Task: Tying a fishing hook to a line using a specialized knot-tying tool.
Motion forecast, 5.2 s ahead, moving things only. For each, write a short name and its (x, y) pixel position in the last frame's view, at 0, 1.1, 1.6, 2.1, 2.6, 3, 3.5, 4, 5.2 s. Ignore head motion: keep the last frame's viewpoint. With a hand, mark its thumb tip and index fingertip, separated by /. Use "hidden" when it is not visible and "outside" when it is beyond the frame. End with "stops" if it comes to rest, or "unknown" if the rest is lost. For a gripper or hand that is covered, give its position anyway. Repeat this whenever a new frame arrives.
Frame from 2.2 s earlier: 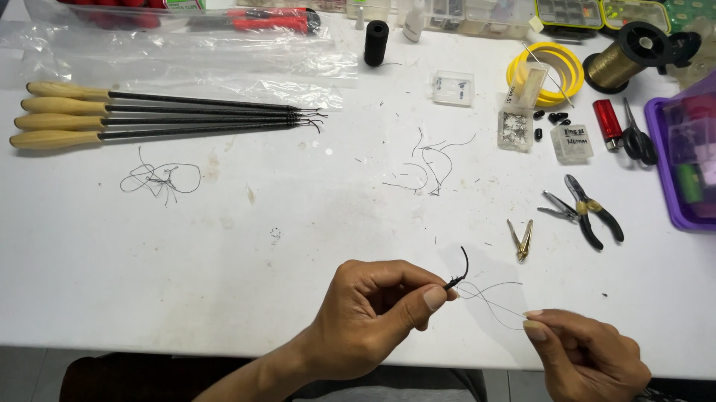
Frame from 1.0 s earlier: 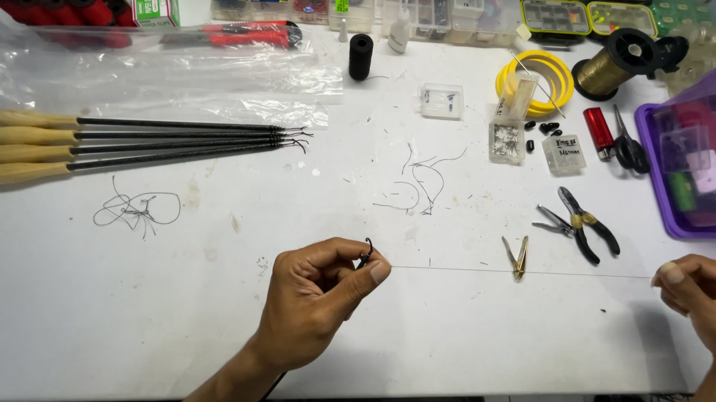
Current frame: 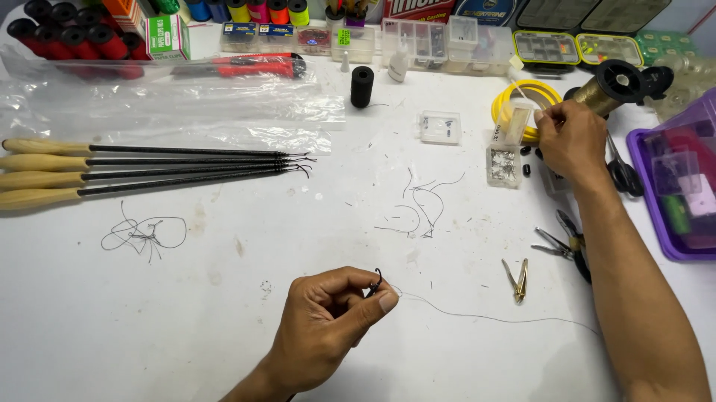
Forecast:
black telescopic rod with cord tip: (371, 291) (375, 293) (378, 294) (388, 299) (392, 309) (390, 310) (392, 310) (395, 306) (396, 301)
long thin black line: (492, 318) (483, 314) (481, 317) (477, 333) (478, 338) (475, 338) (477, 339) (480, 338) (485, 336)
long metal needle: (537, 112) (485, 137) (486, 140) (504, 299) (456, 342) (450, 339) (454, 340) (504, 332) (526, 120)
left hand: (390, 299)/(387, 306) (393, 301)/(391, 306) (397, 298)/(393, 306) (404, 301)/(402, 307) (407, 304)/(407, 306) (405, 305)/(406, 307) (410, 309)/(410, 311) stops
right hand: (540, 112)/(546, 120) (496, 138)/(499, 149) (497, 138)/(499, 147) (561, 316)/(558, 324) (505, 363)/(514, 357) (500, 358)/(510, 355) (503, 359)/(511, 357) (558, 358)/(565, 362) (488, 209)/(448, 198)

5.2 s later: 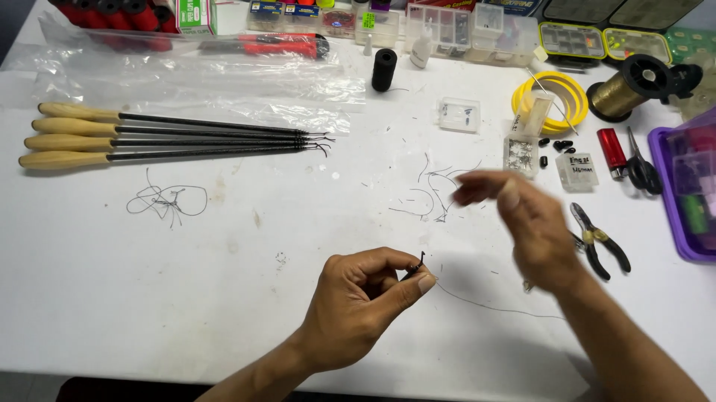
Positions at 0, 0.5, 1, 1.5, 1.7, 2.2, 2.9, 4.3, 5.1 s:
black telescopic rod with cord tip: (411, 272) (383, 247) (363, 230) (380, 246) (393, 253) (406, 271) (402, 262) (403, 250) (406, 283)
long thin black line: (498, 309) (484, 256) (515, 263) (491, 238) (495, 238) (529, 212) (492, 239) (505, 319) (464, 286)
gold nail clipper: (525, 271) (525, 271) (525, 271) (525, 271) (525, 271) (525, 271) (525, 271) (504, 235) (480, 278)
left hand: (427, 280)/(426, 285) (402, 255)/(402, 257) (385, 236)/(384, 245) (399, 252)/(396, 260) (410, 260)/(408, 266) (427, 271)/(436, 271) (420, 267)/(415, 274) (405, 258)/(411, 237) (433, 289)/(428, 270)
right hand: (507, 189)/(466, 180) (568, 263)/(558, 279) (678, 297)/(658, 306) (697, 263)/(693, 240) (578, 265)/(578, 229) (420, 266)/(409, 230) (463, 293)/(450, 307) (503, 250)/(511, 255) (486, 301)/(525, 262)

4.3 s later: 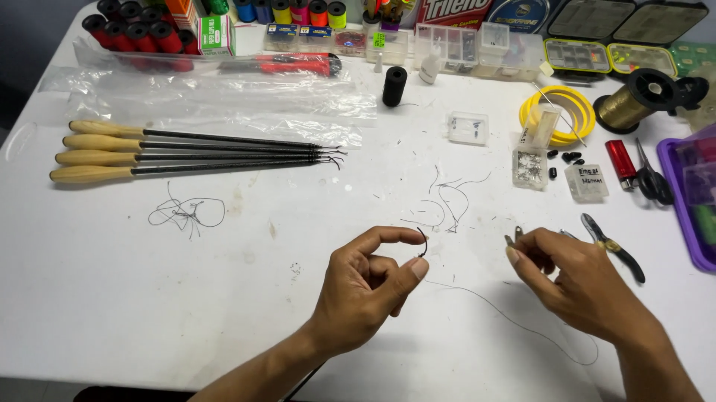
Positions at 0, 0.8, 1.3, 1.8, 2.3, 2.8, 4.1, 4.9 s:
black telescopic rod with cord tip: (418, 258) (422, 290) (428, 288) (430, 289) (430, 290) (428, 289) (419, 280) (410, 291)
long thin black line: (520, 325) (479, 293) (592, 347) (590, 343) (587, 335) (585, 333) (586, 334) (459, 281)
gold nail clipper: (516, 243) (495, 285) (481, 300) (476, 305) (472, 304) (470, 301) (519, 244) (519, 244)
left hand: (421, 265)/(425, 245) (448, 296)/(442, 278) (448, 298)/(451, 296) (449, 301)/(453, 299) (450, 302)/(453, 300) (452, 300)/(455, 300) (442, 281)/(446, 283) (408, 271)/(446, 260)
right hand: (515, 259)/(523, 264) (501, 308)/(538, 270) (478, 329)/(523, 311) (473, 331)/(518, 319) (472, 328)/(515, 321) (472, 325)/(510, 317) (474, 285)/(426, 277) (484, 294)/(474, 297)

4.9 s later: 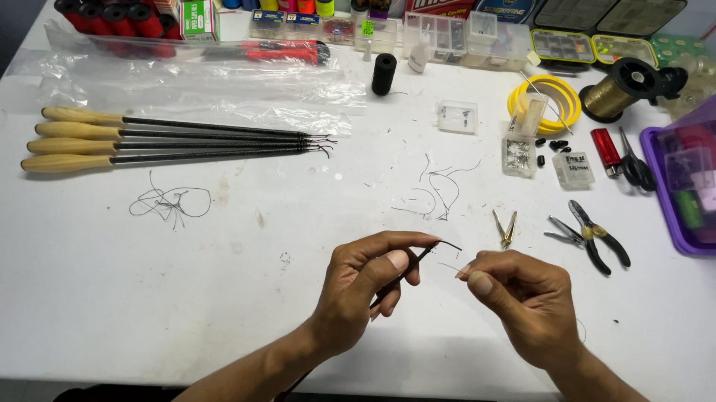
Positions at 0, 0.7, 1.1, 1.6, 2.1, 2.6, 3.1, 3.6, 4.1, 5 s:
black telescopic rod with cord tip: (401, 276) (401, 321) (485, 275) (522, 264) (449, 303) (433, 312) (426, 307) (422, 311) (430, 302) (426, 287)
long thin black line: (450, 267) (507, 299) (530, 307) (532, 308) (534, 308) (489, 300) (481, 301) (478, 301) (473, 300) (466, 275)
left hand: (398, 256)/(436, 244) (386, 260)/(413, 251) (330, 387)/(334, 350) (357, 400)/(364, 388) (405, 351)/(413, 320) (429, 322)/(470, 273) (415, 314)/(462, 271) (412, 315)/(458, 275) (420, 313)/(452, 263) (434, 294)/(441, 266)
right hand: (475, 279)/(465, 282) (506, 250)/(492, 251) (646, 175)/(626, 176) unknown

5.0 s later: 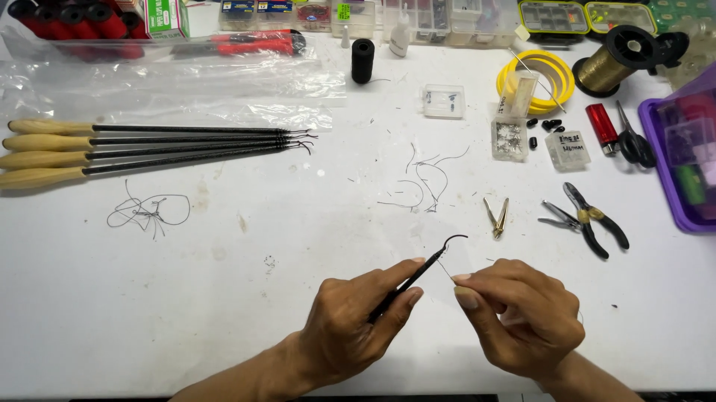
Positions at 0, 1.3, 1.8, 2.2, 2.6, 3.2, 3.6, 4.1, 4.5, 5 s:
black telescopic rod with cord tip: (403, 287) (427, 276) (407, 291) (421, 282) (431, 289) (433, 289) (431, 279) (444, 269) (436, 277) (412, 293)
long thin black line: (446, 271) (457, 264) (443, 274) (564, 303) (566, 304) (566, 304) (569, 305) (569, 306) (456, 284) (457, 279)
left hand: (412, 293)/(417, 264) (411, 295)/(421, 266) (413, 296)/(424, 271) (408, 297)/(430, 273) (413, 301)/(434, 284) (419, 301)/(439, 281) (433, 290)/(429, 281) (433, 281)/(435, 275) (424, 275)/(426, 270) (433, 290)/(421, 269)
right hand: (462, 287)/(467, 281) (444, 284)/(446, 280) (443, 291)/(448, 280) (448, 297)/(448, 237) (456, 291)/(443, 270) (454, 283)/(451, 274) (447, 277)/(446, 272) (455, 277)/(452, 268) (475, 280)/(474, 261) (484, 285)/(494, 269)

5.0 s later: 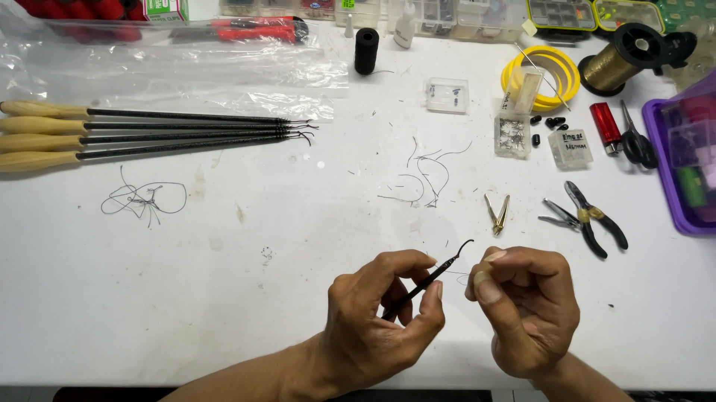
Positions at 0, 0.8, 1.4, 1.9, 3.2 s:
black telescopic rod with cord tip: (416, 290) (416, 293) (438, 278) (443, 279) (446, 282)
long thin black line: (461, 277) (565, 301) (568, 300) (475, 268) (473, 267)
left hand: (437, 288)/(427, 266) (435, 284)/(430, 256) (435, 285)/(444, 252) (434, 281)/(457, 297) (437, 285)/(453, 306)
right hand: (488, 284)/(499, 268) (452, 284)/(443, 279) (465, 282)/(447, 279) (513, 257)/(493, 249) (509, 258)/(487, 250)

